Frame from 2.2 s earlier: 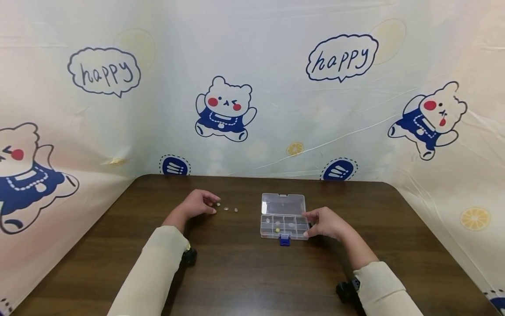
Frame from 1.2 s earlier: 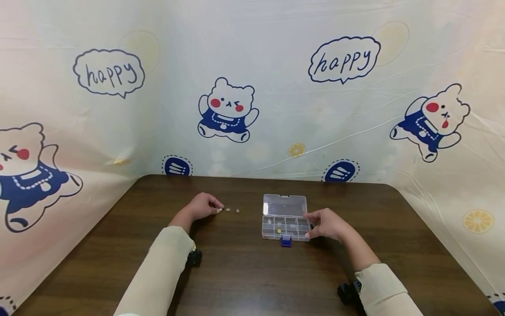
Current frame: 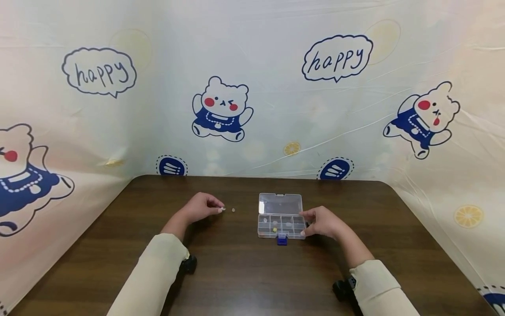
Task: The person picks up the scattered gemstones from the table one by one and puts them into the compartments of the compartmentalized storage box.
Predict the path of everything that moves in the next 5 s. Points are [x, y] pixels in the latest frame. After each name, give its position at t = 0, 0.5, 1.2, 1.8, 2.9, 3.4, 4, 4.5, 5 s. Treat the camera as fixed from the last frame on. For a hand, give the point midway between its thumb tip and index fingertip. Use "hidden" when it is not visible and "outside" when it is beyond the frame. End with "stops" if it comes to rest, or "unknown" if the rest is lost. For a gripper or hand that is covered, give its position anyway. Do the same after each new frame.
small pale green gemstone: [223, 208] [230, 210] [240, 212] [254, 215] [271, 216] [279, 218] [287, 221] [289, 225] [286, 228]
left hand: [215, 210] [222, 212] [233, 213] [247, 217] [265, 218] [272, 221] [280, 224] stops

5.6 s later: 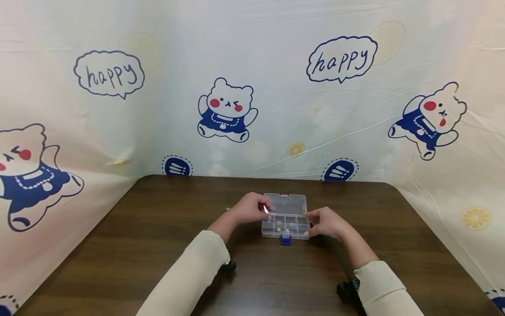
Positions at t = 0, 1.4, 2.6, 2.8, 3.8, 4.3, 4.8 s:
small pale gemstone: [228, 209] [228, 209] [229, 209] [230, 210] [231, 211] [234, 211] [239, 212]
left hand: [263, 216] [223, 211] [222, 212] [222, 213] [223, 213] [226, 213] [232, 214]

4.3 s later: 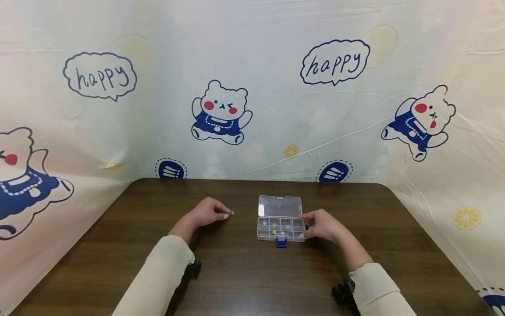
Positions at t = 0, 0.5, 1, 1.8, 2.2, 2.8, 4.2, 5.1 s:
small pale gemstone: [229, 214] [235, 215] [243, 216] [262, 217] [272, 218] [285, 219] [295, 219] [297, 223]
left hand: [221, 216] [227, 217] [235, 219] [255, 221] [265, 222] [278, 222] [288, 221] [287, 221]

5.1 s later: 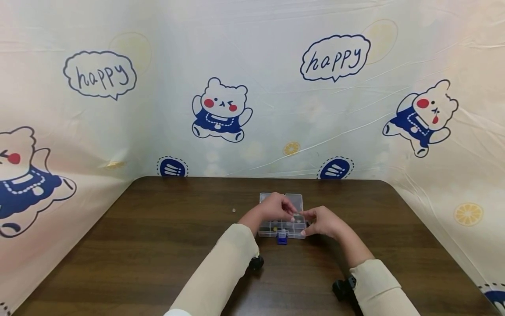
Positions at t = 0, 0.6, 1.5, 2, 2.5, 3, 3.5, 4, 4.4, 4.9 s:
left hand: [288, 218] [276, 215] [261, 217] [250, 215] [238, 212] [228, 212] stops

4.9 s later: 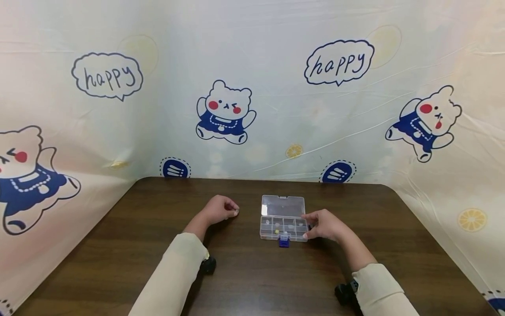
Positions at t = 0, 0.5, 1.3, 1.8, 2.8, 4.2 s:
small clear gemstone: [238, 212] [242, 212] [256, 214] [262, 216] [279, 219] [299, 228]
left hand: [230, 213] [235, 213] [249, 216] [255, 218] [273, 220] [291, 230]

